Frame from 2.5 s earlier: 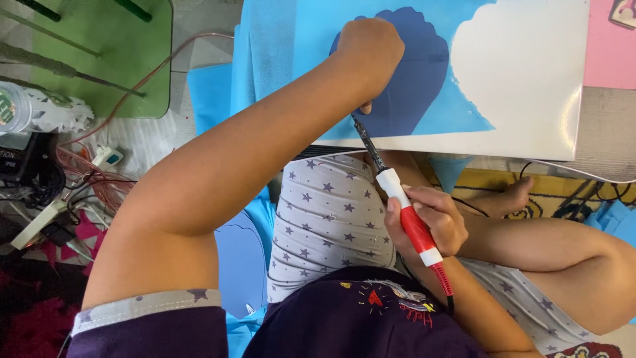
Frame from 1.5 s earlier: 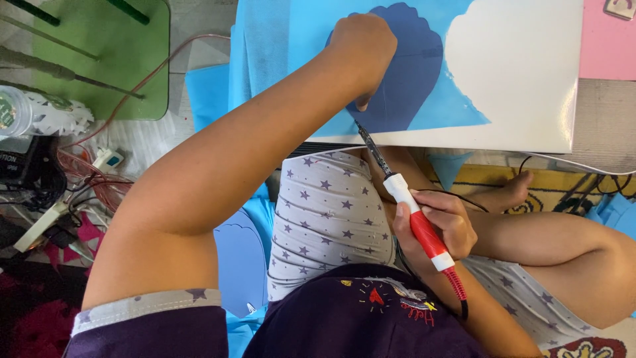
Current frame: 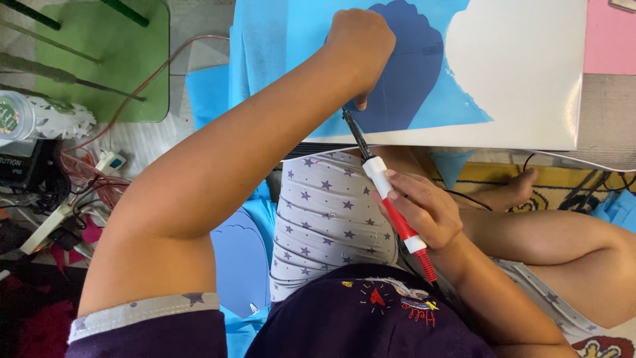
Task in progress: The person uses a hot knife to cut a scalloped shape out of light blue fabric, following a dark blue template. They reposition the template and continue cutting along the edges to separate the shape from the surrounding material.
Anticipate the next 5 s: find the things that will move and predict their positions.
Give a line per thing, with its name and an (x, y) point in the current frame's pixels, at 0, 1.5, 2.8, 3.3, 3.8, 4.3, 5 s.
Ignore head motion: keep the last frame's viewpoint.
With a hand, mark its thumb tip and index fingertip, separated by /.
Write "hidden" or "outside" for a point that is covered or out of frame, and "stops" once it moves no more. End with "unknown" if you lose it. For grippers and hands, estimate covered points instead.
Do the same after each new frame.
red and white hot knife: (388, 194) (408, 203) (419, 217) (424, 223) (409, 208) (390, 191) (417, 218)
right hand: (374, 193)/(392, 193) (390, 201)/(413, 202) (408, 219)/(427, 222) (412, 226)/(431, 227) (394, 211)/(414, 211) (378, 188)/(395, 193) (405, 220)/(423, 223)

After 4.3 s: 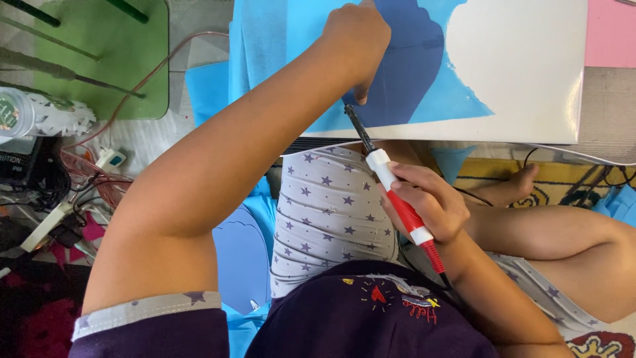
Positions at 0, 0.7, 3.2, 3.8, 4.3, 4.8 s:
red and white hot knife: (392, 185) (418, 212) outside outside outside outside
left hand: (363, 107)/(363, 63) (362, 105)/(362, 63) (395, 98)/(402, 23) (411, 84)/(397, 25) (394, 95)/(395, 25) (395, 92)/(395, 24)
right hand: (380, 182)/(397, 186) (406, 214)/(425, 216) outside outside outside outside

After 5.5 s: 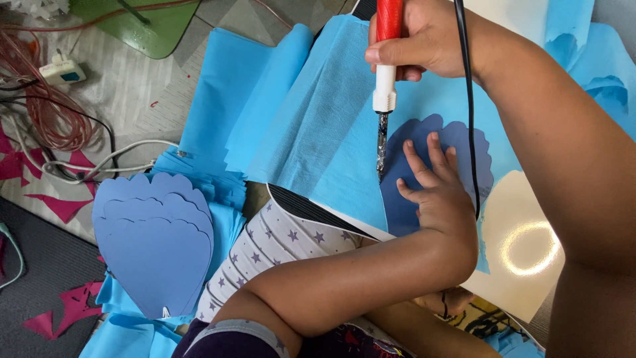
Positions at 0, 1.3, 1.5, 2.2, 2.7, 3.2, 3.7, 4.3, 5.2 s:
red and white hot knife: (386, 78) (382, 69) (385, 67) (381, 68) (395, 56) (406, 53) (412, 44) (425, 34) (454, 24)
left hand: (417, 208)/(448, 150) (426, 206)/(448, 152) (434, 201)/(448, 151) (447, 205)/(448, 152) (435, 206)/(447, 152) (440, 201)/(447, 152) (461, 193)/(443, 153) (432, 195)/(437, 154) (426, 199)/(436, 154)
right hand: (367, 59)/(372, 63) (363, 49)/(374, 54) (367, 44)/(376, 48) (361, 50)/(373, 51) (380, 32)/(386, 43) (393, 32)/(401, 47) (399, 20)/(404, 37) (417, 4)/(421, 27) outside/(448, 14)

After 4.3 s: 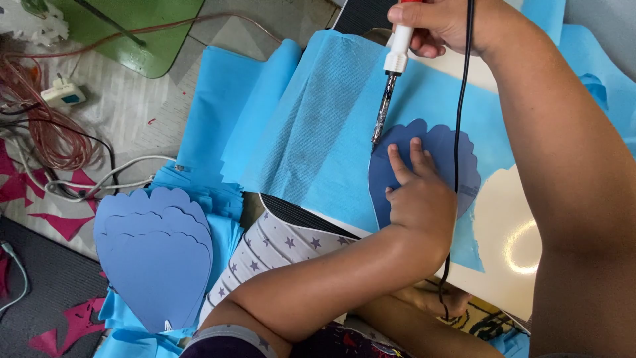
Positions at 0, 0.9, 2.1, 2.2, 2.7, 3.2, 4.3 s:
red and white hot knife: (400, 43) (428, 32) (461, 31) (462, 31) (485, 33) (517, 57) (544, 89)
left hand: (420, 196)/(423, 155) (414, 200)/(421, 155) (406, 212)/(419, 155) (402, 211)/(420, 155) (394, 207)/(417, 152) (400, 208)/(408, 184) (396, 206)/(406, 189)
right hand: (390, 16)/(397, 36) (425, 6)/(422, 23) (463, 4)/(461, 19) (466, 4)/(463, 21) (488, 4)/(485, 28) (525, 27)/(522, 60) (552, 60)/(541, 102)

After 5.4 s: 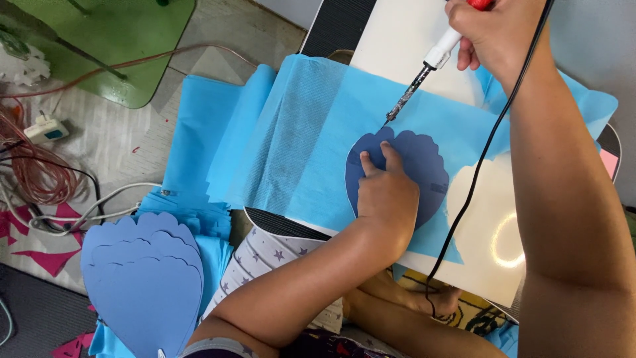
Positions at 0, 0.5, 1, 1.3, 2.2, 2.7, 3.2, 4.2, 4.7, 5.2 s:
red and white hot knife: (449, 40) (444, 45) (456, 38) (604, 29) (583, 201) (591, 193) stops
dark blue scalloped template: (396, 180) (396, 180) (396, 180) (396, 180) (396, 180) (396, 180) (396, 180) (411, 148) (418, 147) (421, 146)
light blue fabric sheet: (339, 134) (339, 134) (339, 134) (339, 134) (339, 134) (339, 134) (339, 134) (380, 61) (386, 58) (377, 46)
left hand: (377, 206)/(385, 195) (380, 207)/(386, 199) (376, 206)/(386, 197) (372, 193)/(382, 157) (372, 179)/(376, 135) (392, 168)/(402, 124) (390, 150)/(391, 101) (401, 190)/(400, 134) (407, 187)/(409, 135) (408, 187)/(414, 139)
right hand: (456, 13)/(456, 23) (442, 16)/(454, 30) (455, 9)/(462, 17) outside (570, 202)/(565, 193) (630, 247)/(622, 221) (396, 185)/(408, 166) (416, 102)/(416, 78) (467, 110)/(480, 73) (436, 180)/(464, 147)

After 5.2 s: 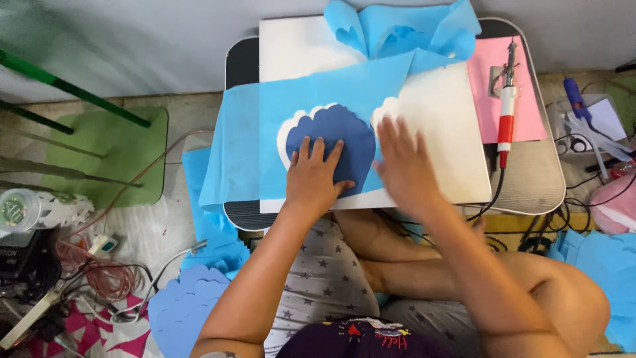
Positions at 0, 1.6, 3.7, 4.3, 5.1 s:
dark blue scalloped template: (331, 149) (404, 182) (101, 217) (26, 206) (306, 129)
light blue fabric sheet: (303, 97) (303, 97) (303, 97) (287, 95) (371, 84)
left hand: (353, 183)/(339, 145) (352, 196)/(349, 190) (30, 259)/(26, 258) outside/(3, 263) (250, 140)/(268, 131)
right hand: (375, 166)/(380, 131) (457, 172)/(464, 175) (566, 181)/(565, 167) (241, 200)/(242, 166) (384, 152)/(381, 138)

